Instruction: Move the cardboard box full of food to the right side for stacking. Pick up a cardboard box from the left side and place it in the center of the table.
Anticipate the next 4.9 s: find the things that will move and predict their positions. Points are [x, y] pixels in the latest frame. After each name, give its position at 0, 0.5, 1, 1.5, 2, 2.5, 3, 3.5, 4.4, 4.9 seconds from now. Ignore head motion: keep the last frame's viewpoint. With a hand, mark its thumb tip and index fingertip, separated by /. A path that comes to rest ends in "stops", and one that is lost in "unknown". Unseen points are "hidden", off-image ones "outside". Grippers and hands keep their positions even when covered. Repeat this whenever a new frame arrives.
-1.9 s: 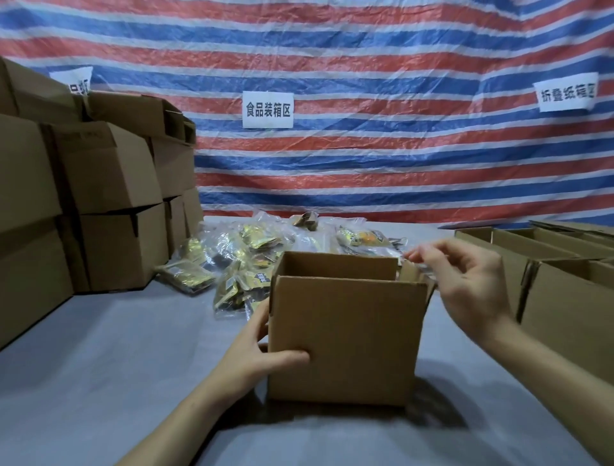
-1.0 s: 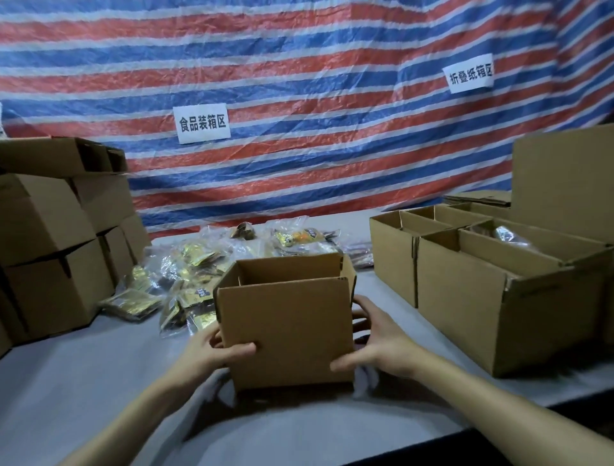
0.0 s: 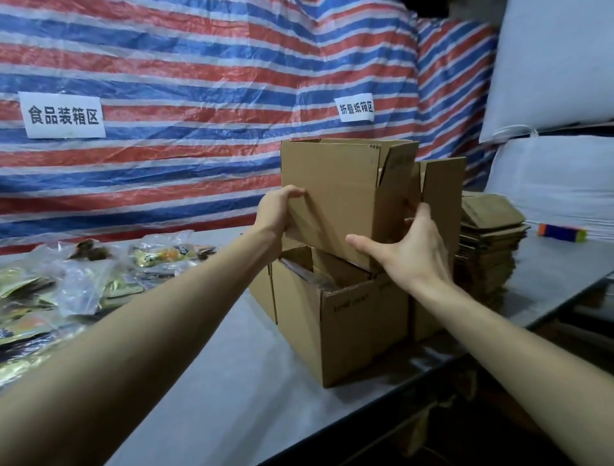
open cardboard box: [345, 200] [359, 205] [363, 217] [367, 204] stops
open cardboard box: outside outside outside outside outside outside outside outside [50, 369] [66, 364]
left hand: [303, 193]/[301, 194] [316, 195]/[321, 201] [318, 208]/[319, 212] [282, 220]/[283, 232] outside outside outside outside outside outside
right hand: [349, 235]/[416, 197] [350, 238]/[416, 199] [356, 257]/[415, 212] [296, 238]/[305, 229] outside/[8, 368] outside outside outside [85, 397]/[97, 355] [135, 302]/[113, 315]

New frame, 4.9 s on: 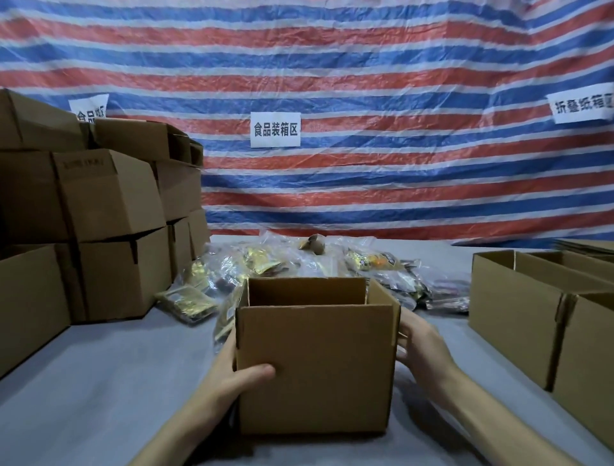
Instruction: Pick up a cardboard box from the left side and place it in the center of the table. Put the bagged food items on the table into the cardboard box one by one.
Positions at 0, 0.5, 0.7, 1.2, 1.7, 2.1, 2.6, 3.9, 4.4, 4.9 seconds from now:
open cardboard box: [317, 356] [317, 359] [315, 358] [314, 356] [330, 363] [337, 367] [340, 382] [344, 381] [345, 378] [349, 378]
clear bag with dark snack packets: hidden hidden hidden hidden [372, 275] [389, 285] [425, 230] [334, 289] [338, 304] [335, 302]
left hand: [275, 384]/[273, 329] [277, 377]/[273, 330] [275, 377]/[272, 331] [272, 382]/[270, 337] [281, 389]/[276, 336] [281, 380]/[280, 333] [284, 402]/[287, 341] [285, 404]/[286, 349] [296, 411]/[284, 340] [294, 410]/[283, 344]
right hand: [387, 312]/[369, 321] [358, 329]/[355, 330] [372, 302]/[357, 298] [374, 342]/[367, 328] [381, 293]/[386, 289] [404, 240]/[401, 233] [457, 165]/[460, 154] [374, 271]/[366, 289] [374, 319]/[377, 314] [359, 286]/[371, 309]

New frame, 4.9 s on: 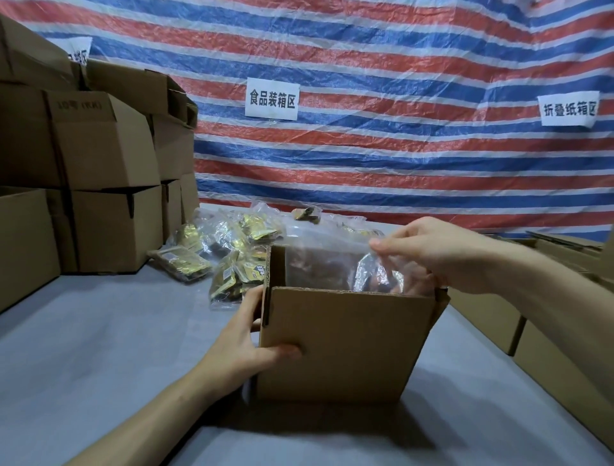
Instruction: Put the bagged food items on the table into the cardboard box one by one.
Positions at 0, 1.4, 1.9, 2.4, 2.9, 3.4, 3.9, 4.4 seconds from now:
open cardboard box: [345, 331] [343, 331] [337, 327] [313, 314] [300, 316] [306, 315] [298, 317] [294, 317]
clear bag with gold snack packets: hidden hidden hidden hidden [387, 273] [387, 273] [399, 290] [393, 297]
left hand: [296, 354]/[288, 298] [297, 351]/[286, 296] [296, 349]/[281, 294] [280, 331]/[263, 285] [257, 326]/[266, 296] [285, 341]/[264, 292] [263, 329]/[262, 294] [258, 327]/[256, 295]
right hand: [364, 248]/[373, 270] [316, 288]/[321, 315] [331, 231]/[334, 280] [402, 287]/[393, 296] [362, 302]/[358, 282] [367, 297]/[368, 278] [430, 288]/[428, 299] [353, 321]/[361, 312]

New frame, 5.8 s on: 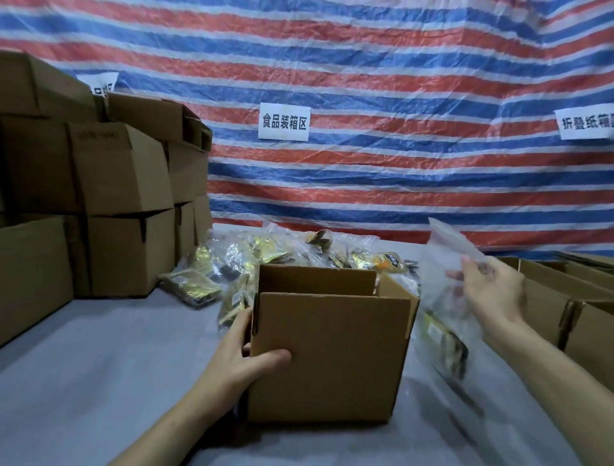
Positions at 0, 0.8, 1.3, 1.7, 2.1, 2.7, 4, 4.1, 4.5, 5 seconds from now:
open cardboard box: [329, 344] [340, 366] stops
clear bag with gold snack packets: [449, 307] [474, 192] [380, 217] [334, 247] [331, 274] [346, 294] [317, 284] [313, 286] [305, 292] [313, 294]
left hand: [287, 360]/[278, 312] [294, 376]/[291, 321] [293, 372]/[289, 323] [296, 371]/[290, 322] [295, 370]/[291, 324] [290, 382]/[287, 331] [297, 374]/[291, 325] [298, 374]/[289, 326] [294, 378]/[290, 327] [300, 378]/[291, 326]
right hand: [465, 255]/[456, 269] [532, 116]/[496, 132] [411, 154]/[385, 168] [357, 213]/[344, 216] [359, 249]/[358, 256] [363, 291]/[371, 307] [346, 299]/[329, 294] [338, 308]/[324, 302] [308, 296]/[326, 332] [301, 289]/[326, 344]

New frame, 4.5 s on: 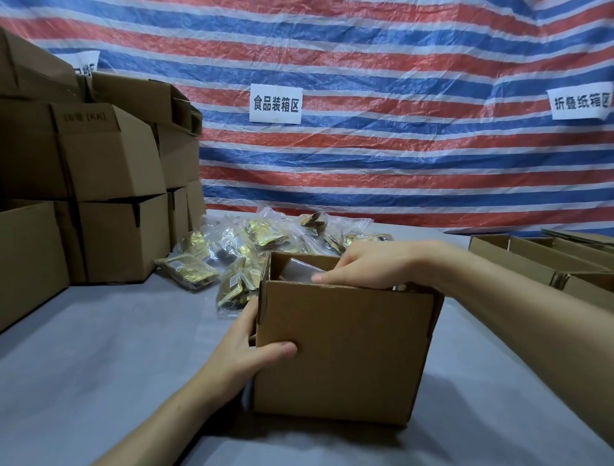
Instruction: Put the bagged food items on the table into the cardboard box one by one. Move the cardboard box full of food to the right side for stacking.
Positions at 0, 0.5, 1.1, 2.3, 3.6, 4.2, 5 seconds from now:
open cardboard box: [343, 341] [343, 340] [333, 342] [498, 258] [596, 258] [576, 247] [576, 247]
clear bag with gold snack packets: [303, 271] [310, 273] [319, 274] [613, 158] hidden hidden hidden
left hand: [294, 351]/[288, 306] [300, 350]/[289, 305] [297, 352]/[290, 311] [584, 128]/[518, 194] outside/[606, 201] outside [270, 277]/[263, 253]
right hand: [306, 274]/[323, 308] [299, 267]/[324, 320] [420, 320]/[401, 275] outside outside outside [315, 274]/[328, 290]

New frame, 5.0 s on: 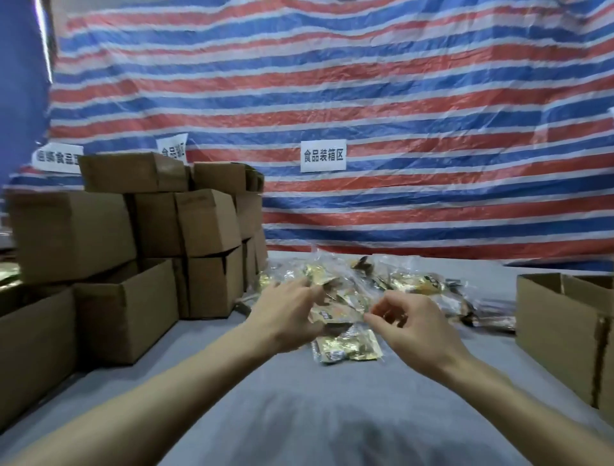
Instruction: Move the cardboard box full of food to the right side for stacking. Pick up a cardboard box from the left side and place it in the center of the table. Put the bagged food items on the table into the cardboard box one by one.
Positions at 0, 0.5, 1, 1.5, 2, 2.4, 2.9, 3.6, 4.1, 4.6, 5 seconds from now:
open cardboard box: [34, 348] outside outside outside [67, 393] [237, 377] [338, 356] [336, 345] [355, 344] [348, 350] [347, 352]
clear bag with black and gold snack packets: hidden hidden hidden hidden hidden [432, 307] [432, 307] [432, 307] [432, 307] [437, 310] [451, 347]
right hand: [357, 316]/[368, 328] [273, 325]/[276, 330] [282, 331]/[284, 335] [299, 326]/[303, 330] [311, 331]/[314, 336] [339, 329]/[343, 316] [386, 315]/[386, 302] [434, 318]/[439, 309] [439, 336]/[432, 336] [444, 334]/[433, 324] [488, 329]/[480, 332]

